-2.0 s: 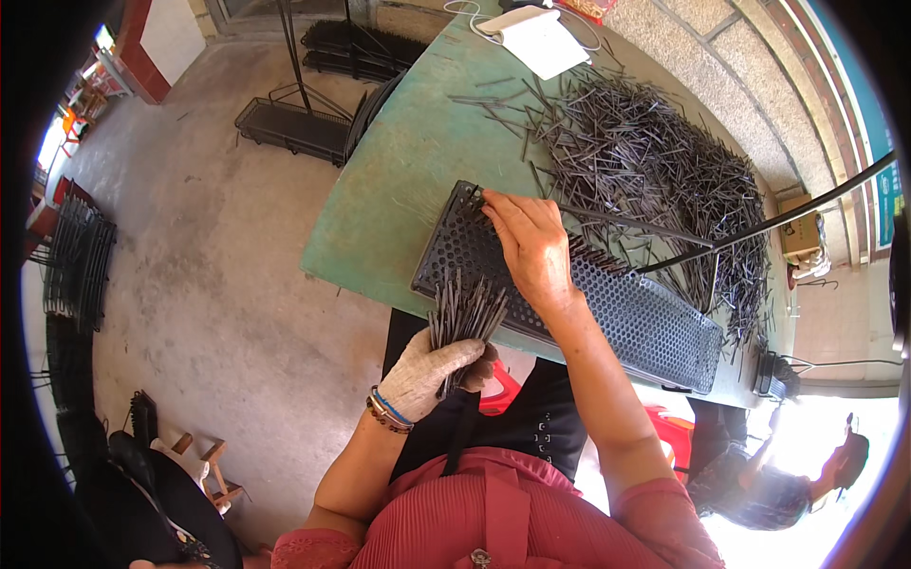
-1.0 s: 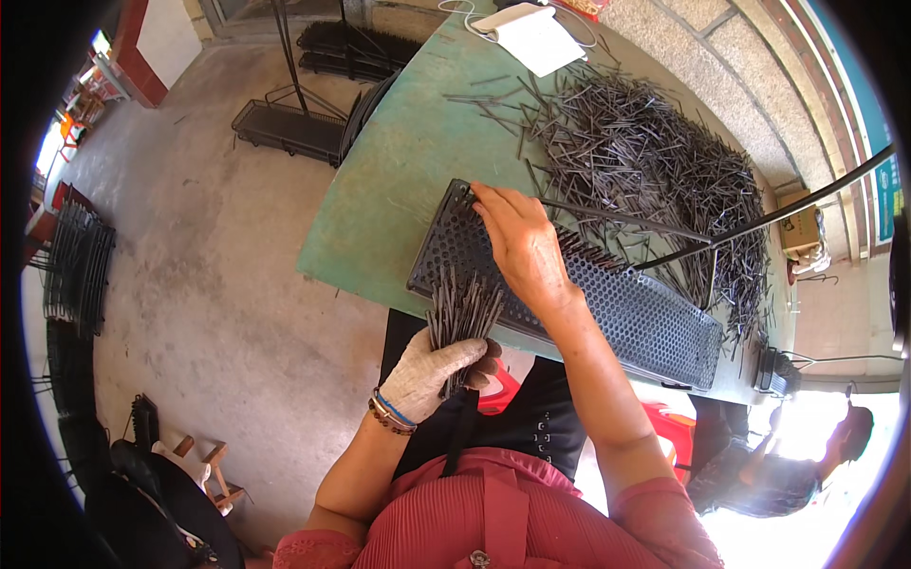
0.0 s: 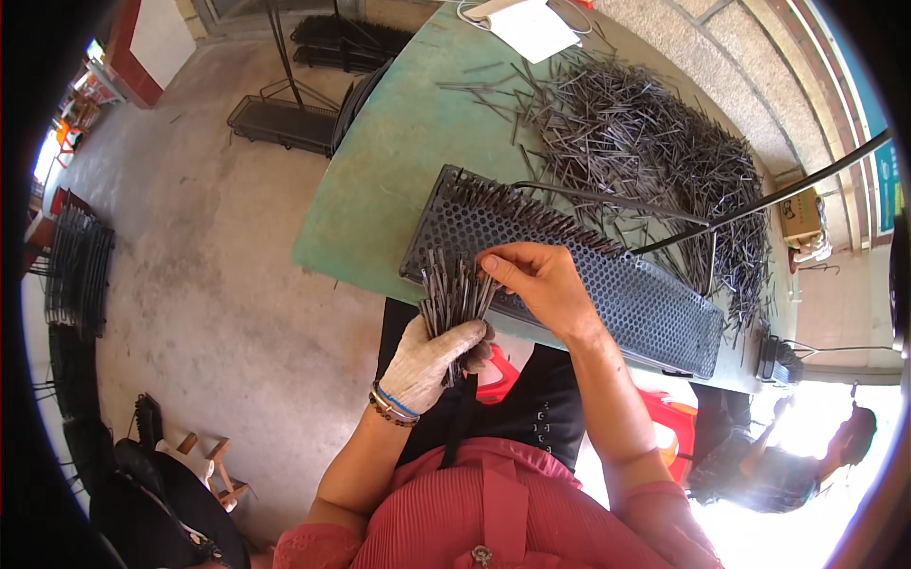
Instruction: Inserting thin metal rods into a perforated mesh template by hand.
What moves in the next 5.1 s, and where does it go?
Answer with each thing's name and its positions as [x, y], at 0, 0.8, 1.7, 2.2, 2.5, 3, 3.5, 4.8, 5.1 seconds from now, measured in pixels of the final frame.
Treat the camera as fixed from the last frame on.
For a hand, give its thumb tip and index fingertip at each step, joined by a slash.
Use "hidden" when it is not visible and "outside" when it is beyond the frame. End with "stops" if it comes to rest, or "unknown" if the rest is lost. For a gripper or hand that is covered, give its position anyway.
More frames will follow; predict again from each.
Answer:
bundle of thin dark metal rods: [455, 306] [514, 331] [576, 298] [528, 333] [513, 326] [520, 314] [504, 327] [479, 323] [480, 322]
left hand: [474, 324]/[482, 326] [535, 367]/[534, 361] [514, 293]/[545, 300] [529, 331]/[550, 339] [535, 332]/[545, 346] [556, 334]/[548, 298] [538, 345]/[535, 329] [501, 342]/[506, 335] [502, 343]/[506, 339]
right hand: [485, 263]/[479, 260] [500, 326]/[495, 294] [581, 277]/[600, 264] [523, 392]/[513, 391] [523, 388]/[507, 377] [585, 314]/[555, 278] [524, 323]/[529, 290] [530, 197]/[540, 182] [511, 194]/[518, 180]

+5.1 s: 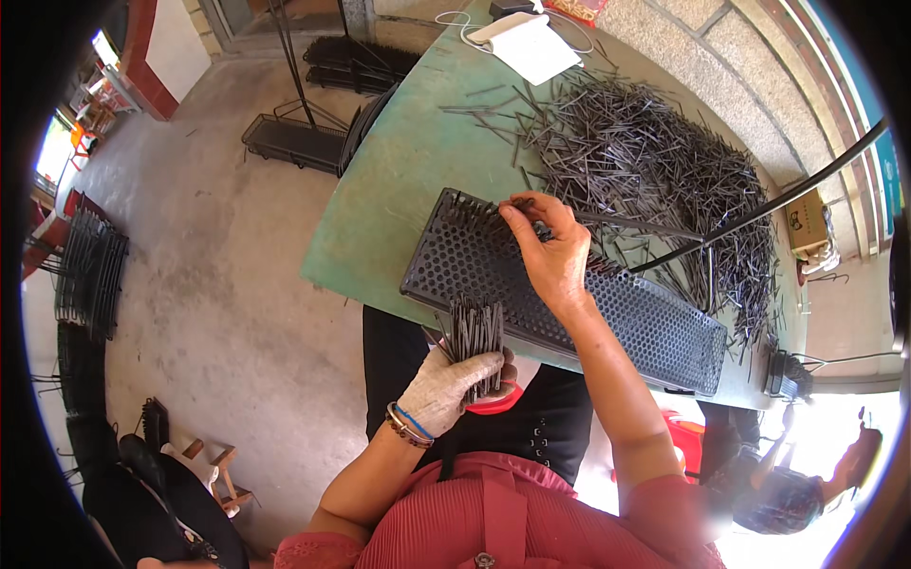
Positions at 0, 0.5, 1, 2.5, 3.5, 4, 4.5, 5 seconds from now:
right hand: [506, 214]/[513, 201] [488, 226]/[490, 206] [495, 224]/[494, 205] [535, 229]/[538, 216] [511, 237]/[515, 217] [505, 293]/[501, 286] [548, 220]/[548, 204] [527, 231]/[533, 208]

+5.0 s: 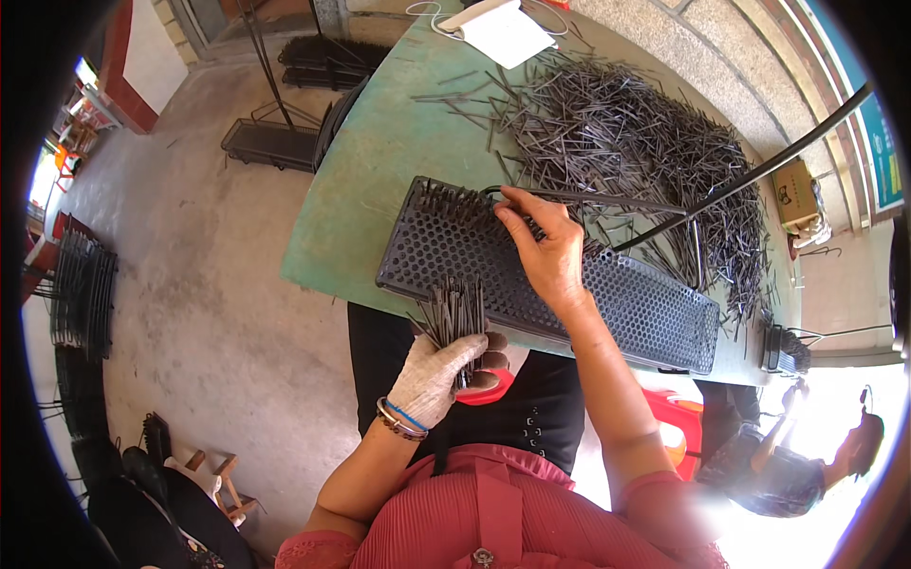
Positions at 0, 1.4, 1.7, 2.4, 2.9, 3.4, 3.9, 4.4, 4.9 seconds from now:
bundle of thin dark metal rods: [457, 321] [461, 322] [462, 321] [469, 325] [469, 324] [469, 325] [470, 326] [486, 329] [487, 327]
small pinch of thin dark rods: hidden [519, 285] [508, 298] [531, 222] [516, 222] hidden hidden hidden hidden
left hand: [478, 339]/[486, 329] [490, 339]/[497, 329] [488, 330]/[496, 321] [496, 341]/[498, 336] [493, 341]/[497, 333] [497, 343]/[500, 339] [496, 345]/[499, 330] [512, 352]/[517, 332] [515, 346]/[517, 336]
right hand: [503, 215]/[507, 191] [530, 257]/[524, 245] [512, 272]/[504, 257] [549, 210]/[551, 196] [528, 225]/[531, 209] [521, 231]/[519, 206] [519, 228]/[518, 204] [515, 299]/[509, 297] [587, 223]/[589, 212]

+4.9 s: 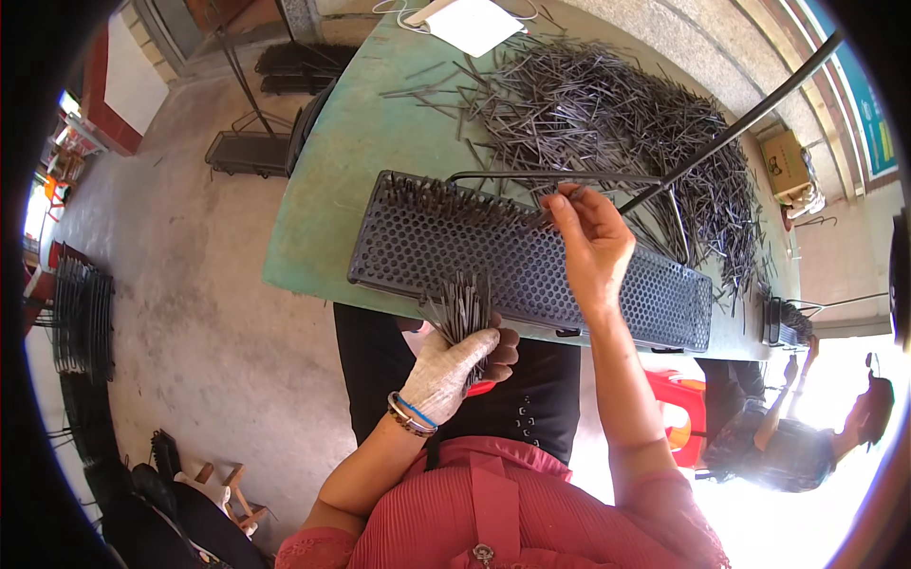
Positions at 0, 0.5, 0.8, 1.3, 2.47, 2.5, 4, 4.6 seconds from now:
bundle of thin dark metal rods: [463, 316] [463, 317] [463, 316] [460, 318] [401, 313] [400, 313] [406, 310] [408, 309]
left hand: [492, 334]/[495, 323] [487, 335]/[492, 326] [488, 337]/[494, 327] [484, 335]/[496, 333] [429, 324]/[437, 312] stops
right hand: [556, 201]/[558, 190] [510, 218]/[519, 199] [502, 219]/[503, 194] [510, 219]/[512, 201] [421, 178]/[429, 165] [418, 178]/[427, 166] [392, 193]/[399, 177] [398, 196]/[402, 178]

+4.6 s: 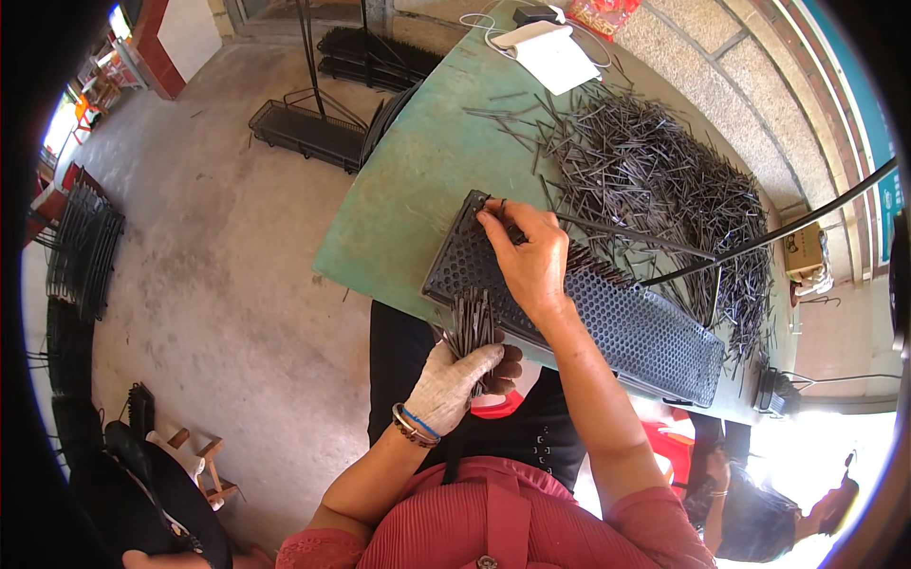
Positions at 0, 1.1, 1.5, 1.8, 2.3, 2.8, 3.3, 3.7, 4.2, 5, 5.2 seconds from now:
bundle of thin dark metal rods: [473, 329] [478, 330] [478, 331] [472, 325] [472, 328] [475, 330] [476, 330] [475, 330] [476, 330] [429, 320] [380, 291]
small pinch of thin dark rods: hidden hidden hidden hidden [525, 289] [519, 231] [511, 232] [508, 229] [509, 229] hidden hidden
left hand: [497, 348]/[501, 341] [503, 350]/[506, 345] [503, 349]/[508, 347] [500, 347]/[509, 338] [500, 340]/[509, 334] [502, 349]/[505, 344] [503, 350]/[507, 345] [503, 350]/[506, 344] [502, 350]/[505, 344] [462, 335]/[464, 327] [410, 292]/[408, 286]
right hand: [488, 219]/[495, 203] [494, 224]/[501, 200] [493, 219]/[501, 200] [488, 308]/[497, 301] [528, 257]/[526, 263] [527, 213]/[533, 204] [518, 229]/[526, 218] [512, 226]/[523, 214] [514, 228]/[525, 216] stops

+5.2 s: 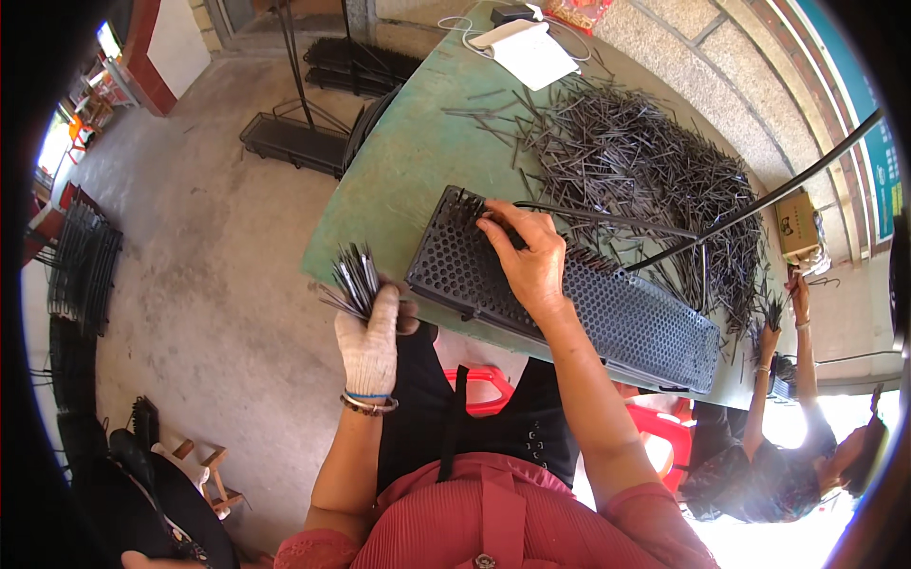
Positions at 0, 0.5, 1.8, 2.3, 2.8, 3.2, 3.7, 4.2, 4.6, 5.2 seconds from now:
bundle of thin dark metal rods: [362, 287] [369, 284] [467, 340] [473, 343] [476, 340] [480, 334] [492, 341] [498, 346] stops
left hand: [390, 287]/[389, 282] [401, 288]/[396, 283] [491, 357]/[499, 357] [497, 355]/[508, 351] [499, 359]/[505, 357] [508, 352]/[517, 354] [518, 353]/[525, 353] [519, 364]/[525, 368] stops
right hand: [484, 225]/[494, 204] [487, 223]/[491, 208] [524, 234]/[527, 210] [506, 246]/[507, 225] [516, 248]/[518, 233] [513, 313]/[507, 308] [554, 245]/[548, 228] [539, 236]/[534, 221] [537, 237]/[530, 221] [518, 257]/[517, 228]

